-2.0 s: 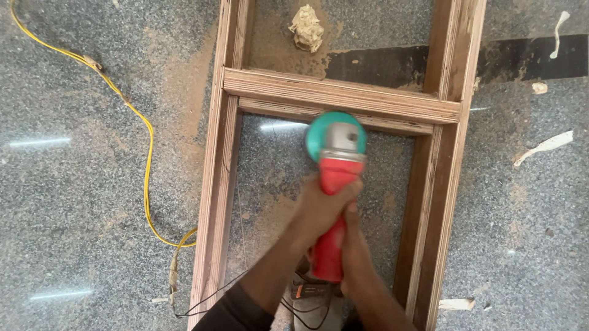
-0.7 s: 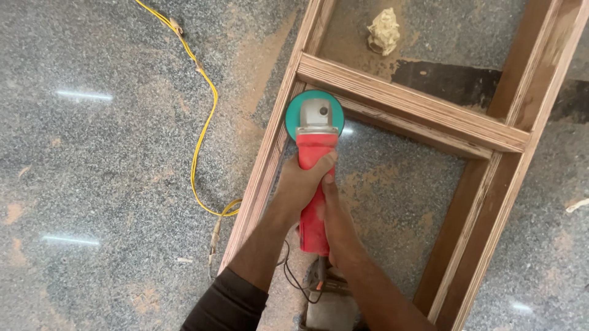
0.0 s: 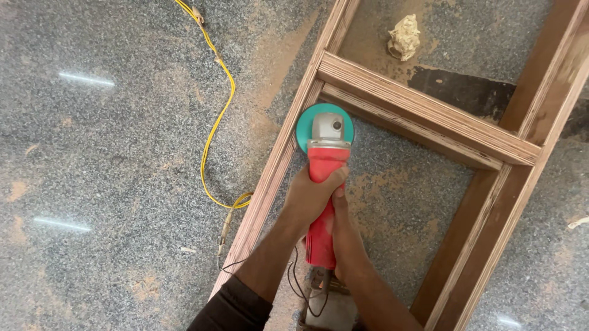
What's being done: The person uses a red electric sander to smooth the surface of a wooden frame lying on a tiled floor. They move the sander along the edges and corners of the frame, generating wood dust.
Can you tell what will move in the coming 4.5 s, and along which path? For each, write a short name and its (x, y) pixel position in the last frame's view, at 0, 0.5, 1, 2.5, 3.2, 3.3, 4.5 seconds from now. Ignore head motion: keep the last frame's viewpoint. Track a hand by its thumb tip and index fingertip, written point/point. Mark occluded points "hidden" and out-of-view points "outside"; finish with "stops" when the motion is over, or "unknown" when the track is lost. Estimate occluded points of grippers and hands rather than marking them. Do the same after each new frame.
red electric sander with teal disc: (325, 180) (323, 196) (276, 193) (339, 169) (329, 164) (330, 165) (305, 188)
left hand: (343, 170)/(335, 169) (344, 194)/(333, 188) (296, 202)/(287, 195) (360, 172)/(351, 163) (349, 158)/(342, 155) (349, 158)/(343, 155) (324, 192)/(320, 183)
right hand: (342, 189)/(316, 190) (341, 217)/(317, 223) (330, 143)/(346, 132) (358, 187)/(325, 195) (347, 177)/(320, 182) (347, 176)/(317, 183) (325, 220)/(311, 216)

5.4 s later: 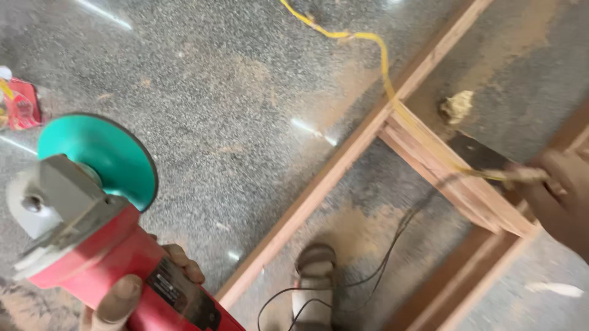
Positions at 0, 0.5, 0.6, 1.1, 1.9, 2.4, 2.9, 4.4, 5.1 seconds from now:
red electric sander with teal disc: (110, 244) outside outside outside outside (405, 232) (411, 207) (394, 205) (389, 209)
yellow power cable: (394, 99) (451, 89) (448, 78) outside (423, 91) (450, 102) stops
left hand: (133, 289)/(149, 241) outside outside outside outside (425, 226)/(398, 232) (429, 200)/(403, 209) (414, 198)/(387, 213) (405, 202)/(380, 215)
right hand: (510, 179)/(523, 184) outside outside outside outside/(576, 205) (423, 134)/(419, 113) (439, 159)/(427, 139) (439, 244)/(415, 233) (431, 250)/(416, 241)

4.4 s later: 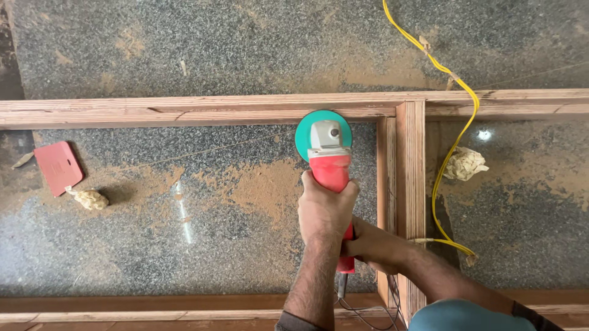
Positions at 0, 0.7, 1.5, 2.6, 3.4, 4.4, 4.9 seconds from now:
red electric sander with teal disc: (331, 180) (324, 180) (338, 178) (326, 177) (344, 177) (361, 178) (320, 177)
left hand: (354, 182)/(319, 180) (342, 179)/(311, 177) (358, 180)/(322, 176) (348, 177)/(313, 175) (365, 179)/(326, 174) (384, 180)/(345, 176) (342, 175)/(309, 175)
right hand: (332, 252)/(323, 232) (320, 249)/(316, 238) (333, 242)/(330, 232) (320, 241)/(318, 234) (337, 239)/(336, 230) (351, 235)/(347, 228) (316, 237)/(315, 230)

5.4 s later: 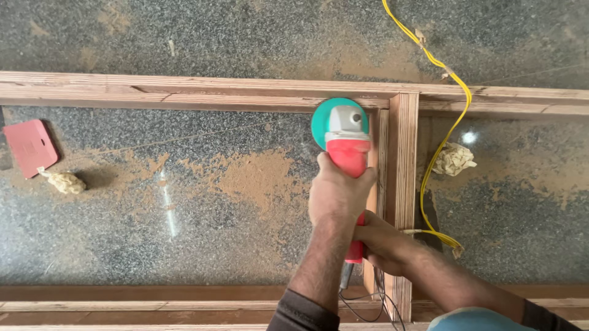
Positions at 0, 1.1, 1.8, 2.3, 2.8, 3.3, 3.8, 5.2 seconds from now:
red electric sander with teal disc: (348, 168) (294, 167) (217, 166) (144, 162) (155, 164) (163, 164) (205, 167) (265, 167)
left hand: (370, 171)/(331, 164) (314, 167)/(277, 161) (231, 162)/(203, 160) (163, 155)/(141, 155) (172, 159)/(152, 154) (182, 160)/(161, 156) (221, 166)/(197, 158) (285, 169)/(252, 160)
right hand: (335, 228)/(329, 224) (283, 229)/(282, 218) (212, 225)/(216, 220) (141, 226)/(150, 219) (149, 228)/(156, 214) (155, 229)/(163, 212) (183, 227)/(194, 218) (244, 222)/(249, 208)

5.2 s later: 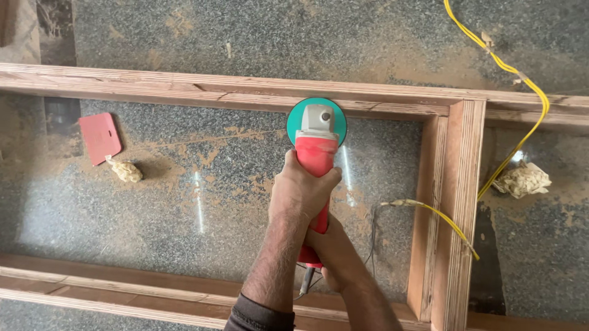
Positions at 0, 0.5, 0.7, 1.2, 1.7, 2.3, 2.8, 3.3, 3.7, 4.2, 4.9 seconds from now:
red electric sander with teal disc: (315, 170) (309, 169) (347, 171) (312, 169) (382, 177) (264, 169) (101, 280) (57, 311) (33, 235) (162, 192) (178, 210)
left hand: (337, 173)/(302, 162) (331, 169)/(297, 161) (369, 175)/(327, 162) (336, 167)/(302, 161) (410, 183)/(362, 165) (286, 168)/(263, 161) (118, 259)/(123, 249) (80, 301)/(72, 289) (52, 226)/(46, 218) (178, 192)/(171, 182) (197, 210)/(186, 201)
right hand: (292, 224)/(295, 211) (290, 225)/(291, 214) (323, 226)/(321, 215) (301, 225)/(300, 211) (356, 227)/(352, 221) (252, 234)/(259, 221) (238, 309)/(246, 245) (329, 173)/(331, 148) (308, 181)/(329, 170) (316, 179)/(332, 158) (293, 160)/(298, 141)

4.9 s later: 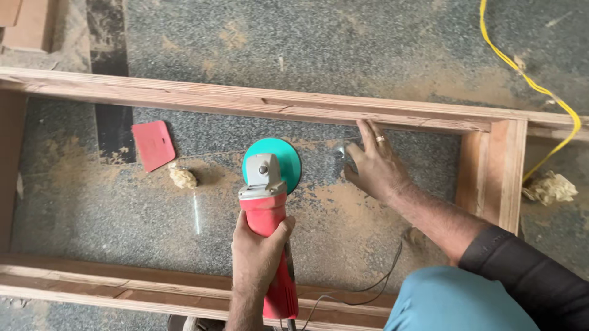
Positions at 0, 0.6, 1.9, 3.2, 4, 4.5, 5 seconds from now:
red electric sander with teal disc: (268, 221) (319, 195) (352, 179) (264, 169) (168, 216) outside outside
yellow power cable: (557, 99) (557, 99) (557, 99) (557, 99) (557, 99) (406, 135) (214, 181)
left hand: (289, 221)/(271, 212) (339, 195)/(306, 185) (381, 178)/(343, 175) (281, 168)/(251, 163) (181, 208)/(168, 200) outside (7, 216)/(4, 208)
right hand: (351, 171)/(356, 154) (328, 278)/(315, 268) (347, 248)/(345, 231) (253, 231)/(260, 231) (222, 284)/(223, 256) (379, 231)/(382, 224) (110, 315)/(135, 280)

